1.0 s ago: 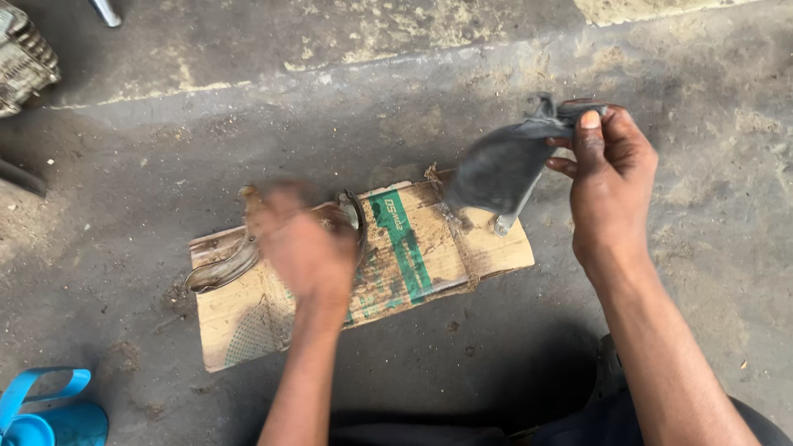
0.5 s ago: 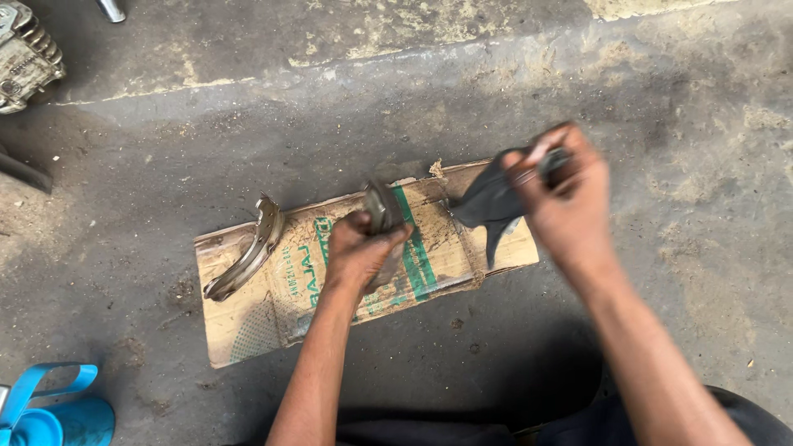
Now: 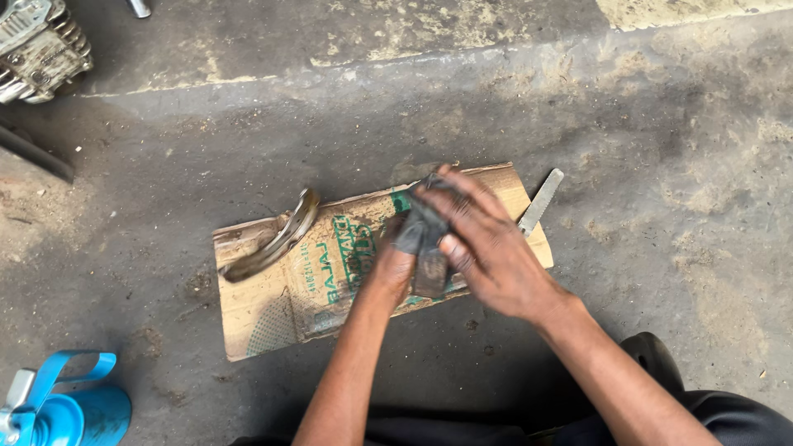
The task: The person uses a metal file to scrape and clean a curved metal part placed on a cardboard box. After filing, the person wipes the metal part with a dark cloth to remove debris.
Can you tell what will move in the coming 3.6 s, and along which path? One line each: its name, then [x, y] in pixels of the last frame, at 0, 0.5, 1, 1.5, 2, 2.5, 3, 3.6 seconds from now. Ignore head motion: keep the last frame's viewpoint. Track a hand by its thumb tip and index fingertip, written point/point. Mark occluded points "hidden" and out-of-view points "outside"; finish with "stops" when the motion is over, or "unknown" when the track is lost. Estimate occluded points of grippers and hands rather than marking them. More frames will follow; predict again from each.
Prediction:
dark grey cloth: [425, 223] [457, 206] [479, 262] [445, 270] [451, 270] [451, 267] [431, 282] [440, 294]
curved metal brake shoe: [429, 254] [448, 243] [450, 233] [434, 224] [432, 244] [429, 249] [422, 244] [417, 244]
left hand: [430, 214]/[440, 218] [449, 213]/[459, 226] [441, 205]/[450, 231] [415, 195]/[438, 218] [411, 201]/[428, 215] [409, 205]/[430, 213] [399, 207]/[417, 221] [393, 207]/[418, 221]
right hand: [441, 238]/[425, 188] [457, 210]/[451, 196] [468, 221]/[478, 218] [442, 266]/[441, 239] [443, 231]/[442, 216] [448, 239]/[441, 223] [430, 278]/[422, 263] [436, 247]/[432, 233]

